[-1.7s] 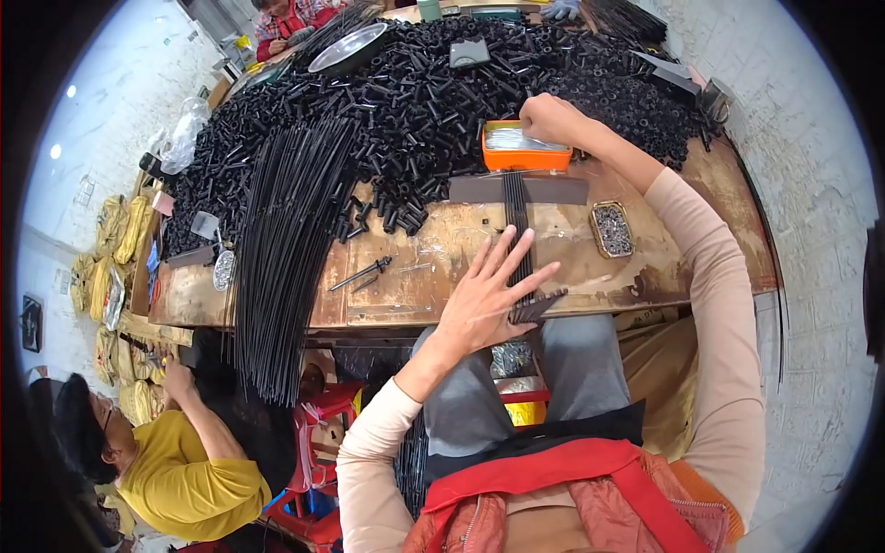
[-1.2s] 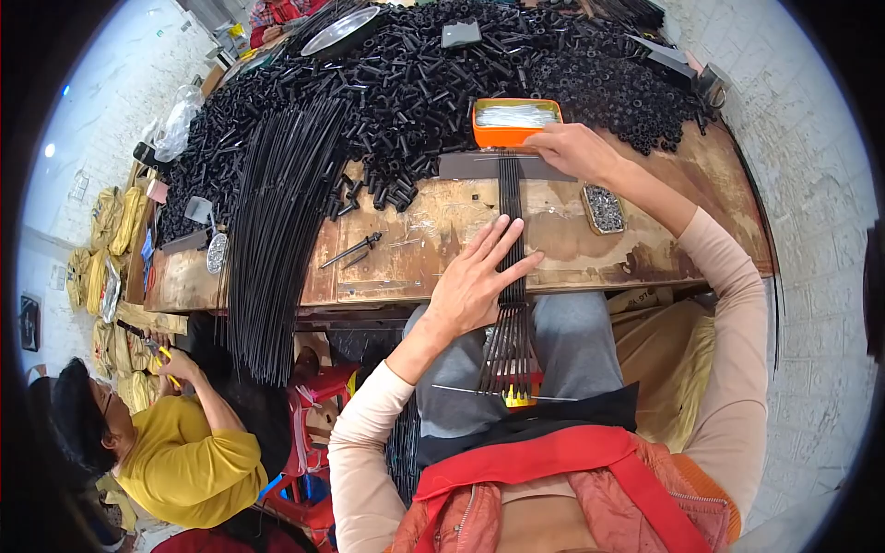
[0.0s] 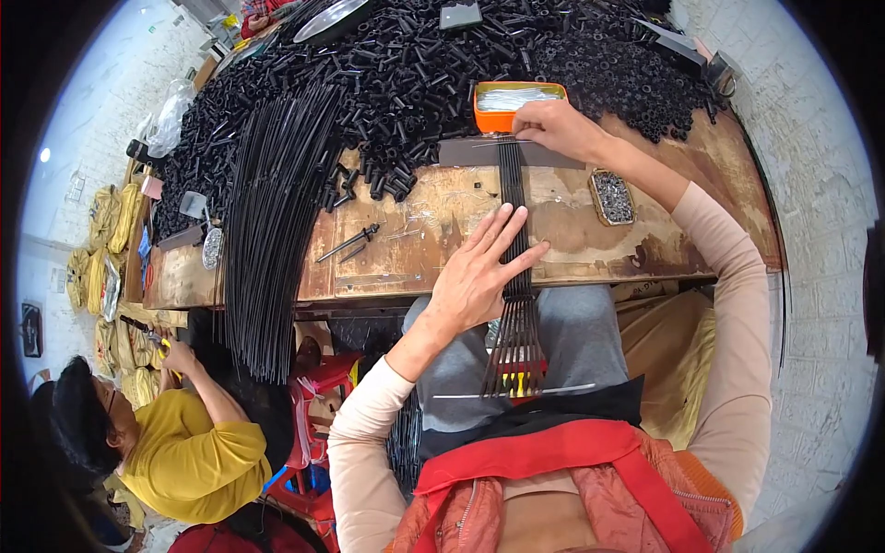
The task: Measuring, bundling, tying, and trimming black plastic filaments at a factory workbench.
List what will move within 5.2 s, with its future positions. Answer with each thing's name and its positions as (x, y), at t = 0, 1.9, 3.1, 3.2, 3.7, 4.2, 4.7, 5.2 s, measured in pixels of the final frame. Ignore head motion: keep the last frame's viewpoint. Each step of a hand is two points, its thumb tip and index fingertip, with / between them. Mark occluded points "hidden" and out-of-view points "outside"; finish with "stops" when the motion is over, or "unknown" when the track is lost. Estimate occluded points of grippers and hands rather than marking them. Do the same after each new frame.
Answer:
bundle of black ribs: hidden (633, 294) (535, 314) (526, 311) (521, 306) (518, 308) (522, 323) (524, 296)
black plastic runner tube: hidden hidden hidden hidden hidden (395, 172) (419, 212) (414, 321)
right hand: (526, 137)/(517, 131) (669, 146)/(635, 166) (526, 312)/(524, 308) (514, 314)/(514, 313) (503, 313)/(502, 311) (505, 313)/(504, 311) (508, 320)/(510, 321) (510, 292)/(505, 290)

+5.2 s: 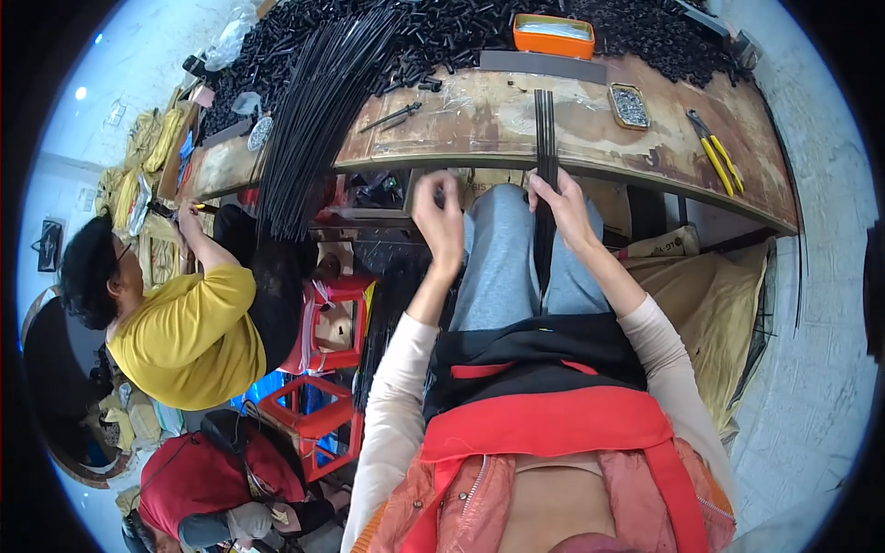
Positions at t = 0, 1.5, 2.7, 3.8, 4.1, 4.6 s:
bundle of black ribs: (546, 187) (543, 318) stops
black plastic runner tube: (440, 196) (418, 133) (436, 236) stops
left hand: (451, 180)/(448, 177) (521, 147)/(535, 148) (459, 213)/(471, 207) (467, 214)/(471, 202) (466, 212)/(464, 190) (470, 214)/(474, 205)
right hand: (533, 178)/(529, 180) (517, 262)/(512, 262) stops

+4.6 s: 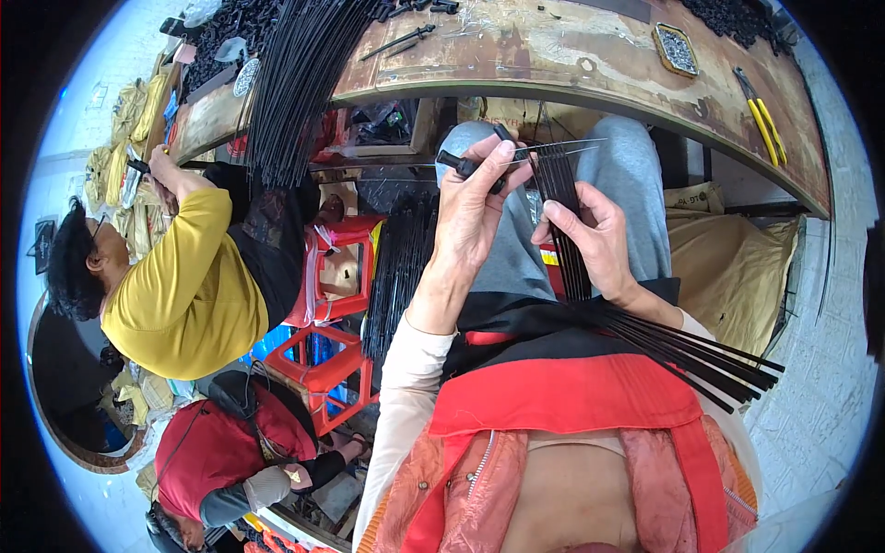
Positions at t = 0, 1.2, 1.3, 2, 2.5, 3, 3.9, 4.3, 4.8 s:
bundle of black ribs: (575, 274) (574, 278) (575, 277) (573, 281) (576, 280) (576, 292) (579, 303) stops
black plastic runner tube: (465, 169) (453, 176) (451, 182) (464, 184) (465, 186) (470, 188) (487, 201) (499, 194) (482, 139)
left hand: (502, 149)/(505, 139) (496, 160)/(489, 142) (504, 162)/(491, 143) (516, 167)/(508, 142) (511, 170)/(511, 148) (507, 177)/(515, 158) (519, 190)/(539, 174) (525, 172)/(539, 145) (511, 105)/(564, 113)
right hand: (550, 205)/(547, 206) (541, 211)/(538, 197) (542, 210)/(538, 196) (547, 193)/(539, 187) (548, 203)/(543, 193) (547, 209)/(539, 204) (554, 224)/(538, 205) (565, 215)/(540, 186) (563, 223)/(541, 196)

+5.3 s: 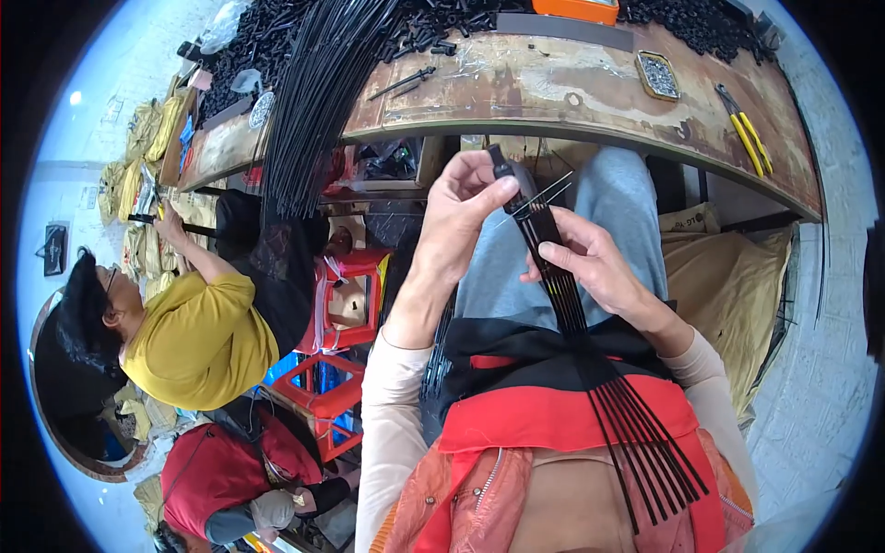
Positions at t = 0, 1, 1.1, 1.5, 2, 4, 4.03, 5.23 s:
bundle of black ribs: (571, 325) (570, 319) (570, 319) (570, 317) (575, 320) (512, 250) (512, 248) (498, 242)
black plastic runner tube: (505, 174) (512, 167) (510, 168) (513, 163) (522, 167) (462, 163) (462, 162) (469, 175)
left hand: (504, 181)/(508, 154) (513, 175)/(511, 160) (514, 176)/(509, 160) (518, 174)/(507, 157) (521, 174)/(525, 159) (480, 204)/(473, 169) (478, 201)/(472, 167) (469, 179)/(483, 157)

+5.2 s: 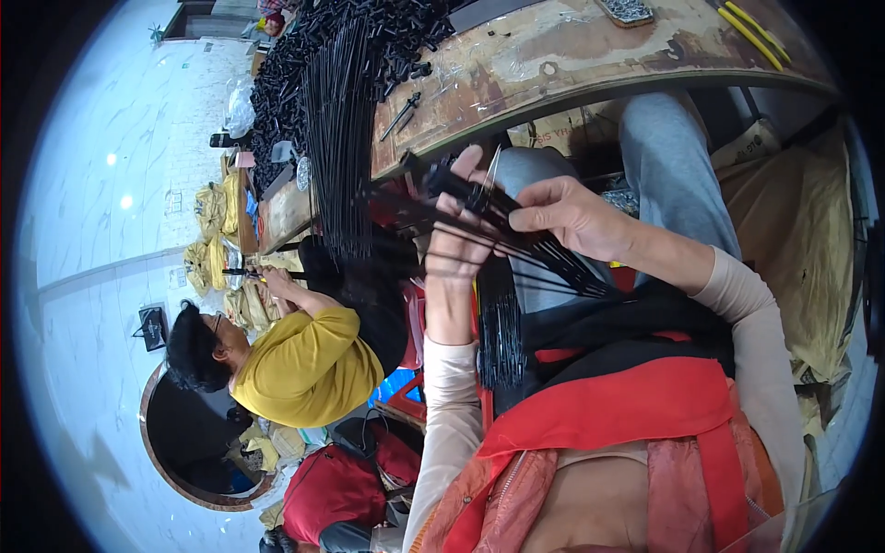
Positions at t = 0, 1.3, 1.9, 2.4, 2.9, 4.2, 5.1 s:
bundle of black ribs: (512, 242) (499, 226) (498, 218) (503, 221) (563, 219) (559, 228) (547, 239)
black plastic runner tube: (463, 189) (460, 157) (462, 155) (472, 165) (538, 154) (547, 191) (538, 190)
yellow-handled cutting pliers: (747, 28) (747, 28) (747, 28) (747, 28) (747, 28) (736, 10) (641, 232)
left hand: (465, 193)/(478, 164) (515, 191)/(506, 178) (511, 186)/(515, 174) (526, 196)/(518, 190) (568, 228)/(547, 223) (579, 233)/(586, 204) (579, 236)/(587, 190)
right hand: (520, 218)/(509, 215) (528, 206)/(526, 198) (528, 203)/(531, 195) (535, 207)/(518, 207) (586, 217)/(563, 205) (739, 45)/(750, 23) (664, 227)/(616, 191)

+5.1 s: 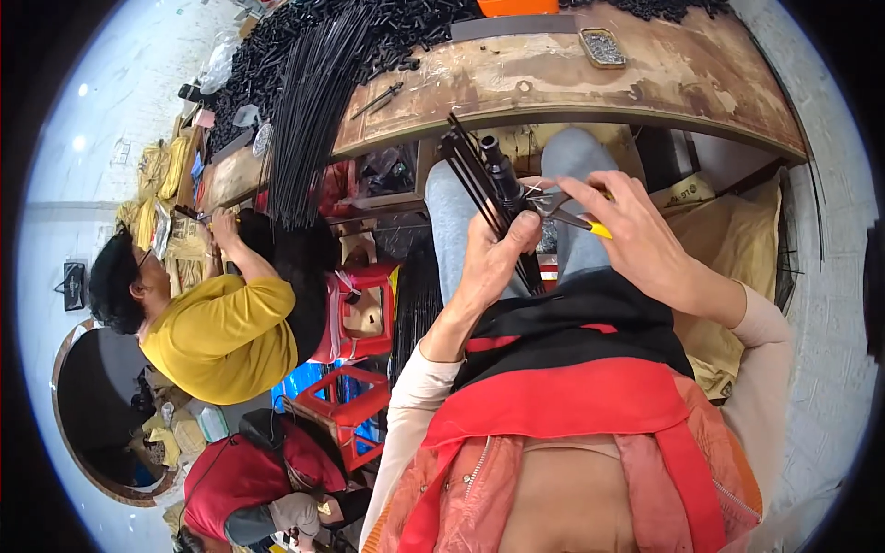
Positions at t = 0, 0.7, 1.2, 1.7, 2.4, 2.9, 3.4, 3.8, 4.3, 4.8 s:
bundle of black ribs: (501, 214) (498, 212) (495, 219) (489, 217) (500, 211) (501, 203) (478, 198) (489, 197) (501, 211) (484, 207)
black plastic runner tube: (501, 171) (511, 169) (507, 180) (497, 177) (504, 167) (508, 163) (474, 157) (487, 157) (512, 176) (496, 167)
yellow-handled cutting pliers: (584, 218) (595, 194) (595, 214) (592, 239) (601, 221) (606, 199) (578, 191) (577, 169) (603, 203) (572, 200)
left hand: (533, 210)/(540, 181) (550, 220)/(552, 180) (540, 226)/(549, 188) (520, 222)/(531, 209) (538, 212)/(538, 224) (537, 203)/(532, 226) (508, 190)/(511, 204) (523, 191)/(519, 211) (541, 218)/(536, 225) (528, 212)/(529, 184)
right hand: (603, 222)/(567, 182) (618, 225)/(615, 175) (631, 246)/(620, 208) (593, 219)/(622, 264) (590, 224)/(643, 255) (596, 217)/(632, 224) (590, 205)/(557, 167) (599, 179)/(555, 142) (627, 235)/(579, 190) (604, 228)/(574, 184)

